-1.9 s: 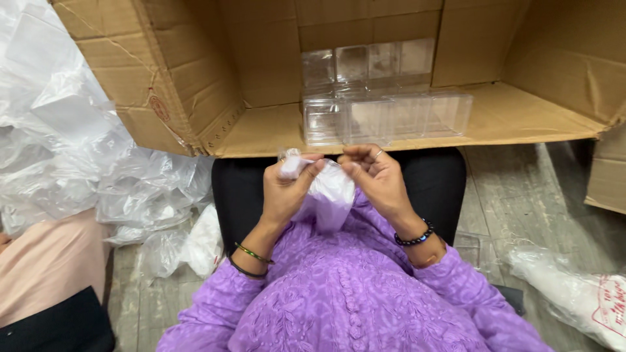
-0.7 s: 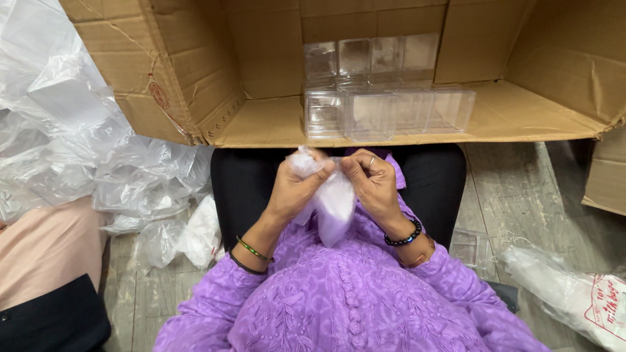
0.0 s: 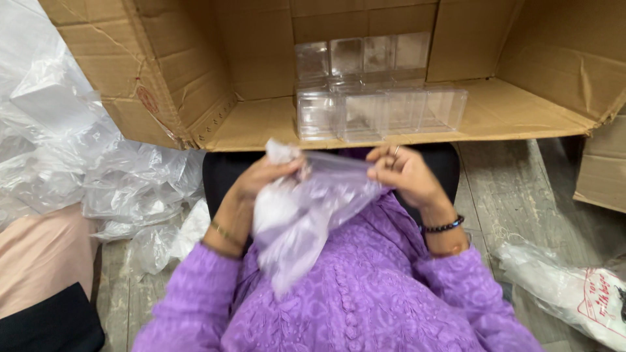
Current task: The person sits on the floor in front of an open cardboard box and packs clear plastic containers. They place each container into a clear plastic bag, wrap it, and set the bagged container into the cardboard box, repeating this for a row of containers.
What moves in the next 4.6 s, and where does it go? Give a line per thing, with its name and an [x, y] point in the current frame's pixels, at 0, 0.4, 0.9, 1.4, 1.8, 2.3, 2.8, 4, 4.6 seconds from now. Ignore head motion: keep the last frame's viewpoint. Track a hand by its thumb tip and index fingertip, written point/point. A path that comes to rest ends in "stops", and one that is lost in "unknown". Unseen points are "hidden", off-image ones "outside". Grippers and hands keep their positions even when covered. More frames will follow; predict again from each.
bunch of thin plastic bags: [284, 215] [334, 154] [307, 206] [155, 259] [120, 239] [258, 100] [274, 85] [305, 176] [301, 190]
clear plastic container: [317, 117] [322, 119] [306, 214] [107, 201] hidden hidden hidden [82, 210] [82, 210]
left hand: [300, 162]/[305, 166] [339, 98]/[340, 99] [324, 166]/[334, 167] [104, 199]/[124, 206] [117, 188]/[119, 192] [296, 77]/[280, 75] [300, 59]/[283, 65] [301, 142]/[302, 128] [308, 157]/[304, 156]
right hand: [377, 162]/[375, 152] [391, 98]/[388, 111] [355, 130]/[345, 138] [323, 155]/[322, 158] [424, 86]/[424, 90] [406, 78]/[423, 43] [409, 65]/[428, 32] [323, 165]/[320, 155] [330, 154]/[324, 154]

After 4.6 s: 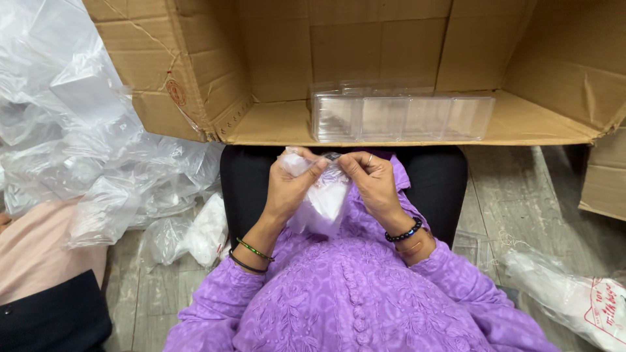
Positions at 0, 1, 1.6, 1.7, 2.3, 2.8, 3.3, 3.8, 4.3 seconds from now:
bunch of thin plastic bags: [315, 194] [301, 166] [290, 185] [290, 202] [270, 256] [188, 254] [163, 294] [143, 287] [204, 152]
flat packet of plastic bags: [207, 231] [207, 231] [207, 231] [207, 231] [207, 231] [207, 231] [221, 225] [179, 250] [274, 193]
clear plastic container: [335, 119] [330, 124] [308, 162] [308, 186] [299, 224] [156, 208] [163, 254] stops
left hand: [323, 161]/[319, 161] [317, 112]/[322, 115] [299, 142]/[309, 146] [306, 164]/[313, 172] [289, 232]/[299, 220] [173, 201]/[178, 210] [234, 235]/[208, 226] [170, 250]/[170, 240] [246, 215]/[243, 201]
right hand: [344, 160]/[338, 160] [359, 110]/[359, 103] [350, 132]/[340, 127] [344, 136]/[333, 136] [290, 174]/[287, 182] [320, 177]/[319, 172] [298, 190]/[298, 182] [306, 203]/[304, 170] [325, 187]/[331, 115]

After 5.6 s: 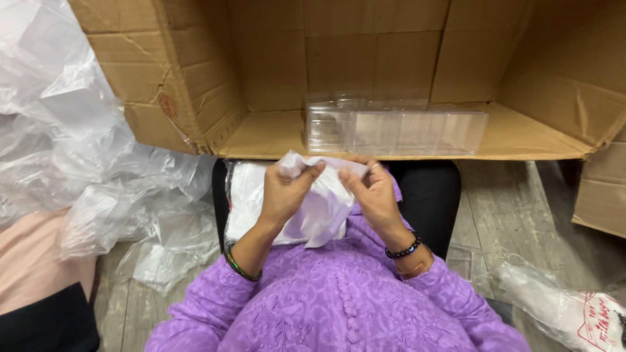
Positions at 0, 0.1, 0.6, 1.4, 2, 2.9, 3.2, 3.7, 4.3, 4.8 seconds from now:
bunch of thin plastic bags: [318, 196] [327, 192] [336, 194] [329, 202] [335, 203] [329, 174] [316, 187] [310, 243] [171, 250] [282, 183]
clear plastic container: [328, 132] [328, 132] [328, 132] [328, 132] [328, 132] [345, 135] [340, 153] [322, 234] [183, 215] [173, 226]
left hand: [320, 166]/[314, 174] [327, 163]/[322, 170] [343, 167]/[336, 166] [330, 179]/[331, 175] [340, 171]/[338, 182] [338, 120]/[344, 120] [332, 128]/[338, 135] [315, 210]/[326, 215] [167, 205]/[153, 216] [284, 161]/[282, 151]
right hand: [346, 174]/[348, 165] [355, 167]/[356, 159] [367, 162]/[362, 170] [356, 173]/[354, 173] [367, 165]/[357, 172] [392, 119]/[394, 128] [382, 134]/[377, 130] [321, 174]/[318, 179] [321, 181]/[320, 178] [313, 168]/[310, 161]

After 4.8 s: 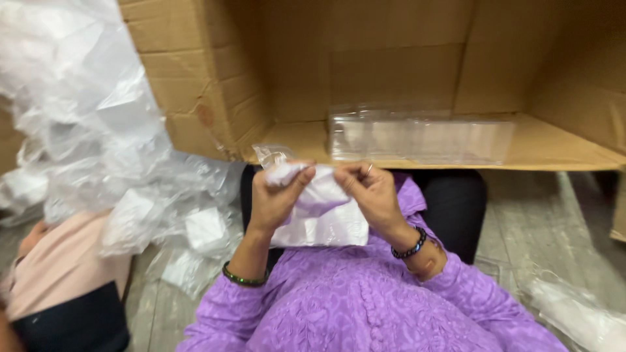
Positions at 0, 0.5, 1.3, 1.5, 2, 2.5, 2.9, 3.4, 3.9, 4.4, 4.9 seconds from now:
bunch of thin plastic bags: [308, 191] [343, 202] [368, 200] [384, 181] [381, 189] [326, 230] [289, 244] [206, 254] [302, 209] [353, 204] [364, 212]
clear plastic container: [391, 142] [391, 142] [391, 142] [427, 141] [417, 158] [342, 231] [289, 249] [210, 228] hidden hidden hidden
left hand: [311, 168]/[309, 159] [353, 182]/[342, 171] [390, 155]/[390, 149] [404, 125]/[404, 119] [391, 137]/[398, 146] [345, 192]/[354, 199] [287, 224]/[299, 216] [211, 208]/[195, 218] [307, 182]/[312, 178] [372, 174]/[366, 178] [371, 181]/[369, 189]
right hand: [338, 176]/[335, 169] [380, 168]/[377, 173] [445, 160]/[449, 155] [455, 128]/[458, 125] [443, 148]/[432, 143] [391, 178]/[373, 178] [389, 173]/[394, 171] [418, 150]/[456, 115] [345, 182]/[345, 155] [385, 175]/[381, 175] [389, 176]/[387, 180]

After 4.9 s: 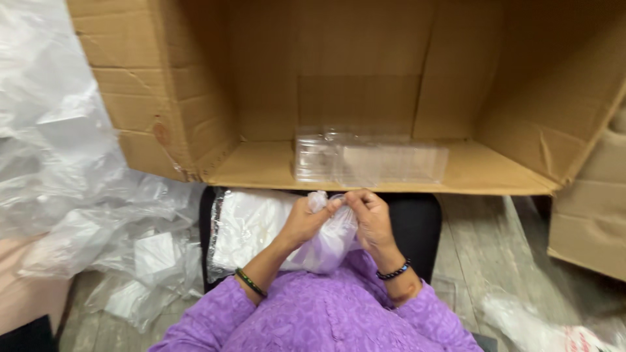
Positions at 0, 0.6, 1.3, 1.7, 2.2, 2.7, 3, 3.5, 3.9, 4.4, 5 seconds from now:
bunch of thin plastic bags: [328, 233] [328, 233] [333, 202] [311, 237] [273, 282] [161, 283] [206, 242] [310, 223] [318, 228] [271, 233] [285, 200]
clear plastic container: [360, 165] [360, 165] [361, 168] [335, 213] [282, 267] [167, 269] hidden hidden hidden hidden hidden
left hand: [335, 202]/[333, 210] [335, 200]/[335, 213] [339, 155]/[341, 165] [314, 193]/[320, 192] [262, 264]/[280, 246] [165, 231]/[150, 253] [203, 211]/[214, 199] [319, 196]/[313, 204] [327, 193]/[333, 193] [278, 193]/[282, 190] [284, 156]/[292, 153]
right hand: [352, 197]/[350, 201] [367, 191]/[364, 202] [388, 160]/[385, 168] [365, 187]/[354, 184] [277, 205]/[276, 205] [310, 202]/[311, 198] [290, 204]/[286, 187] [335, 202]/[330, 202] [346, 189]/[338, 198] [335, 196]/[335, 194] [335, 142]/[334, 148]

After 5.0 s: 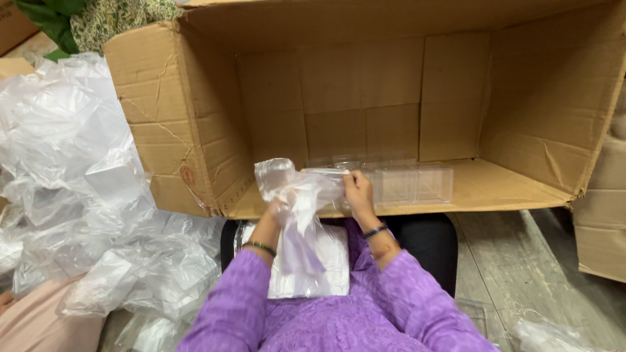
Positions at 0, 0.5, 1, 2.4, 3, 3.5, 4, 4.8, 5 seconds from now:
bunch of thin plastic bags: [301, 230] [309, 252] [186, 298] [333, 250] [316, 273] [331, 225] [325, 247] [201, 287] [193, 287]
clear plastic container: [325, 191] [317, 208] [150, 220] hidden hidden hidden hidden hidden hidden
clear plastic container: hidden hidden hidden [327, 189] [327, 189] [352, 186] [345, 196] [169, 221] [165, 224]
left hand: [298, 188]/[305, 185] [303, 203]/[313, 199] [145, 229]/[161, 236] [342, 214]/[337, 224] [324, 226]/[329, 237] [344, 164]/[348, 153] [334, 186]/[343, 184] [156, 222]/[170, 232] [159, 231]/[138, 248]
right hand: [345, 171]/[345, 176] [345, 189]/[337, 191] [321, 217]/[320, 221] [361, 213]/[358, 223] [376, 226]/[373, 229] [371, 163]/[374, 164] [374, 173]/[364, 167] [352, 227]/[349, 228] [348, 228]/[346, 223]

